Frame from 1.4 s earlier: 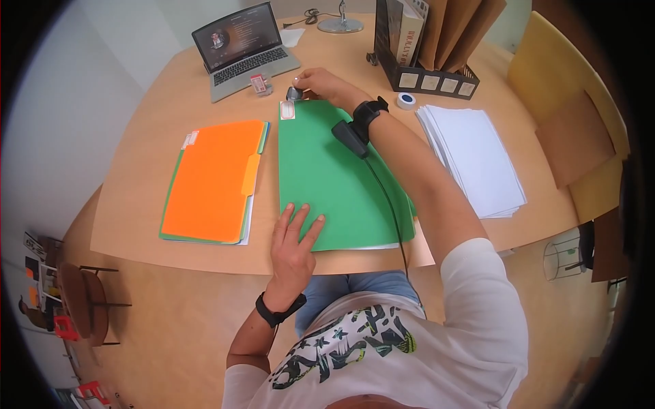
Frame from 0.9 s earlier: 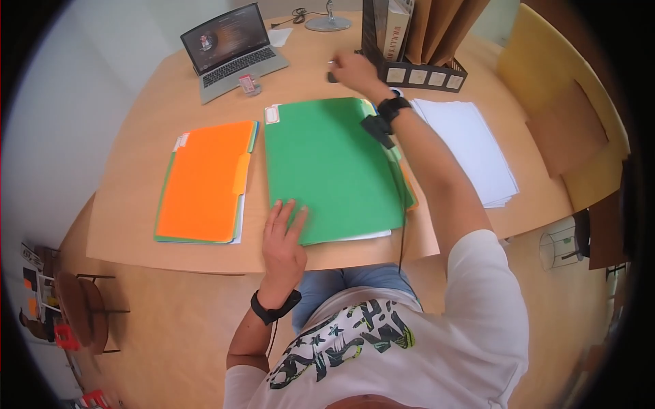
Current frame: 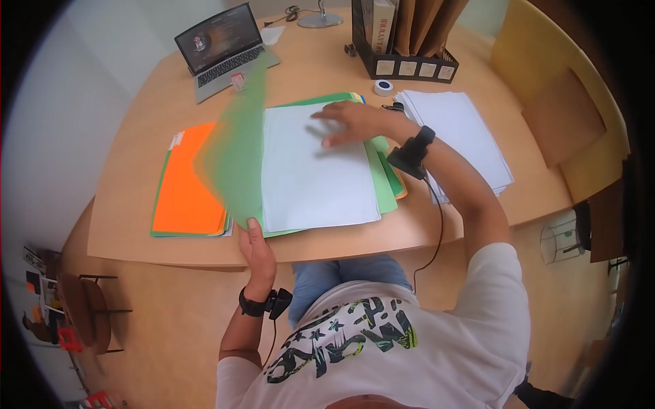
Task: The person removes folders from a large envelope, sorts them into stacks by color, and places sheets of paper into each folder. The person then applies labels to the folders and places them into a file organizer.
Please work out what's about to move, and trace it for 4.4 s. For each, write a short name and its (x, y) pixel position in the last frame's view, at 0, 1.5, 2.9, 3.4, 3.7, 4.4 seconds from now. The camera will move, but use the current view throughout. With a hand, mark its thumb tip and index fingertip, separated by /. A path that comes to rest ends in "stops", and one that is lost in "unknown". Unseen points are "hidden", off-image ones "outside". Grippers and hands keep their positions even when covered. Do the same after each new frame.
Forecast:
green folder: (264, 167) (325, 159) (193, 150) (199, 176) (178, 216) (178, 216)
green folder: (307, 100) (307, 100) (307, 100) (307, 100) (307, 100) (322, 152)
white paper sheet: (317, 169) (351, 214) (198, 219) hidden hidden hidden
left hand: (247, 219)/(249, 204) (276, 193)/(273, 172) (149, 188)/(150, 167) (154, 205)/(147, 189) (297, 204)/(286, 165) (309, 200)/(309, 186)
right hand: (327, 148)/(316, 117) (364, 123)/(356, 128) (392, 123)/(391, 106) (392, 124)/(389, 107) (392, 123)/(391, 107) (470, 205)/(470, 172)

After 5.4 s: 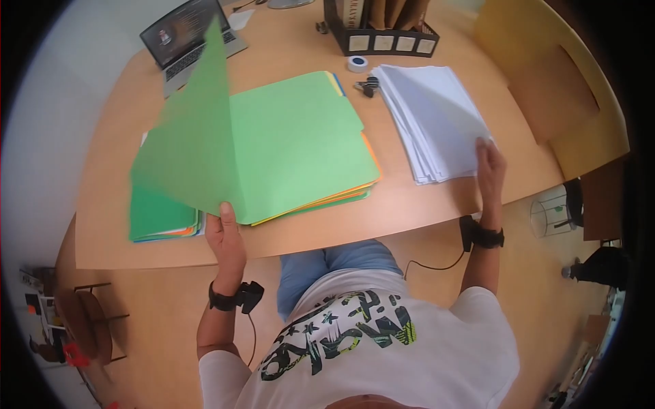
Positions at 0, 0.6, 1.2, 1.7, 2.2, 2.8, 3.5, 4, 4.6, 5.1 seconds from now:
green folder: (241, 155) (228, 160) (232, 156) (230, 157) (229, 158) (233, 152) (234, 152) (300, 148) stops
white paper sheet: (440, 112) (277, 122) (277, 140) (280, 156) (280, 156) (280, 156) (280, 156) (280, 156) hidden hidden
black binder clip: (367, 87) (367, 87) (367, 87) (367, 87) (325, 76) (264, 67) (325, 75) (363, 85) stops
left hand: (224, 206)/(227, 189) (217, 214)/(214, 198) (225, 204)/(229, 193) (226, 202)/(227, 194) (228, 201)/(229, 200) (230, 205)/(223, 196) (226, 211)/(225, 191) (249, 214)/(246, 190) (289, 226)/(262, 188) (296, 221)/(280, 177)
right hand: (478, 140)/(474, 140) (275, 186)/(273, 175) (279, 209)/(269, 194) (296, 161)/(293, 136) (359, 83)/(358, 79) (262, 55)/(264, 56) (330, 59)/(332, 57) (353, 70)/(354, 68) (357, 66)/(355, 51) (366, 62)/(349, 66)

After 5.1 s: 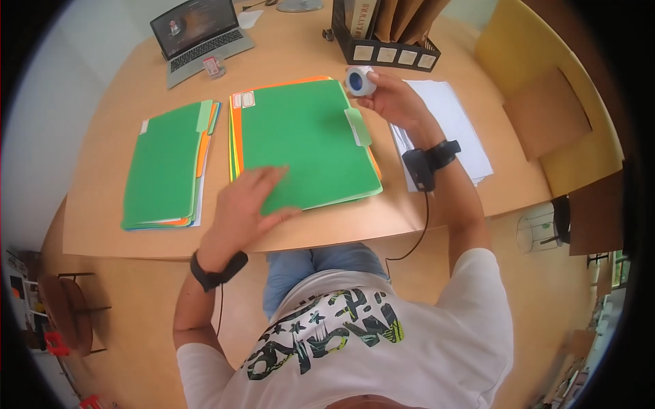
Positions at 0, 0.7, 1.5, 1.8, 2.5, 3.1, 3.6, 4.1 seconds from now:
green folder: (305, 143) (305, 143) (305, 143) (305, 143) (305, 143) (295, 143) (171, 127) (164, 163)
white paper sheet: hidden hidden hidden hidden hidden (352, 143) (212, 111) (190, 152)
white label roll with blue core: (359, 81) (240, 112) (222, 126) (209, 142) hidden hidden (216, 183) (216, 183)
left hand: (294, 210)/(283, 167) (242, 112)/(244, 104) (215, 124)/(222, 114) (210, 148)/(208, 123) (261, 187)/(230, 166) (247, 178)/(230, 161) (123, 166)/(126, 158) (123, 201)/(120, 193)
right hand: (370, 70)/(354, 72) (259, 115)/(249, 107) (268, 109)/(248, 103) (280, 116)/(261, 106) (360, 155)/(359, 130) (355, 167)/(356, 137) (351, 157)/(355, 134) (351, 156)/(354, 135)

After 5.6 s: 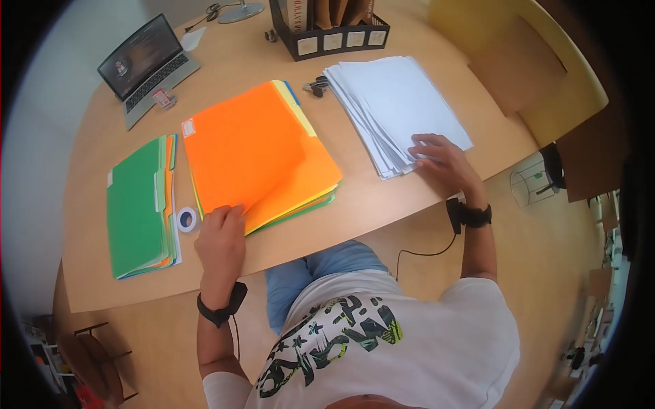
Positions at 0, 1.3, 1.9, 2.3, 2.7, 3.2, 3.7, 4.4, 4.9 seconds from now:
orange folder: (258, 155) (245, 166) (188, 181) (183, 180) (183, 176) (189, 174) (188, 168) (179, 170) (229, 156)
white paper sheet: (399, 110) (403, 105) (250, 148) (232, 150) (227, 159) stops
black binder clip: (316, 87) (316, 87) (316, 87) (316, 87) (316, 87) (272, 75) (224, 66) (208, 74) hidden
left hand: (237, 220)/(239, 206) (208, 221)/(211, 222) (190, 231)/(191, 219) (203, 223)/(201, 217) (201, 221)/(203, 219) (198, 226)/(200, 225) (198, 226)/(202, 230) (197, 227)/(202, 230) (237, 228)/(220, 199)
right hand: (420, 165)/(415, 151) (440, 123)/(440, 117) (245, 217)/(237, 209) (234, 217)/(220, 217) (236, 211)/(221, 200) (312, 88)/(314, 81) (220, 54)/(220, 56) (208, 64)/(210, 64) (300, 72)/(299, 69)

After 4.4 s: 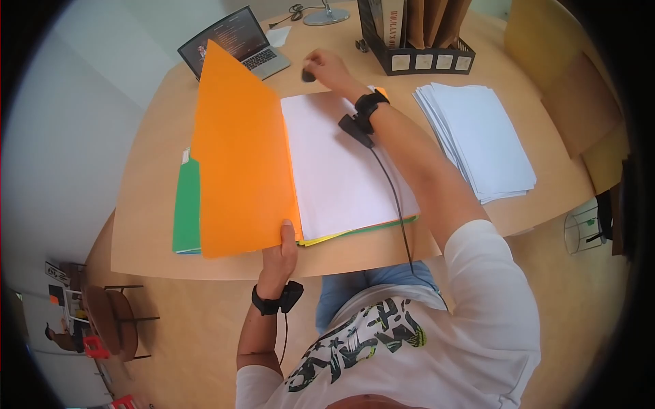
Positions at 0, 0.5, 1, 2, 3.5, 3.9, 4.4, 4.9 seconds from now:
orange folder: (281, 164) (338, 161) (342, 179) (342, 179) (333, 164) (236, 152) (211, 185) (212, 199)
white paper sheet: (346, 169) (346, 169) (346, 169) hidden hidden (286, 176) (234, 211) (229, 221)
black binder clip: (308, 75) hidden hidden (408, 99) stops
left hand: (285, 221)/(288, 225) (325, 229)/(315, 199) (272, 226)/(267, 196) (275, 221)/(268, 195) (278, 212)/(274, 195) (180, 197)/(181, 176) (170, 224)/(175, 223) (212, 265)/(203, 225)
right hand: (306, 64)/(307, 64) (396, 89)/(394, 85) (387, 96)/(383, 89) (300, 128)/(291, 126) (408, 207)/(394, 195) (451, 163)/(443, 141) (474, 106)/(466, 105) (465, 114)/(460, 114)

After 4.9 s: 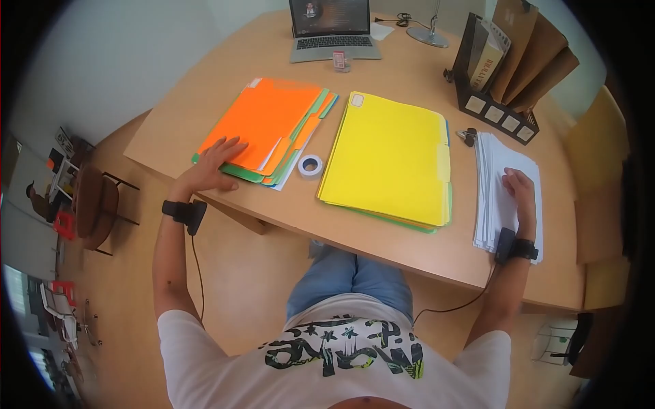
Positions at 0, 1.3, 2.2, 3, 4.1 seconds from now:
yellow folder: (389, 158) (397, 160) (384, 156) (332, 134) (399, 156)
white paper sheet: (512, 194) (512, 194) (522, 198) (394, 153) (402, 215)
left hand: (231, 185)/(244, 145) (371, 193)/(374, 186) (341, 177)/(343, 178) (320, 183)/(315, 158) (355, 204)/(366, 175)
right hand: (509, 172)/(505, 170) (489, 252)/(499, 227) (550, 206)/(540, 204) (345, 204)/(350, 197) (470, 128)/(472, 128)

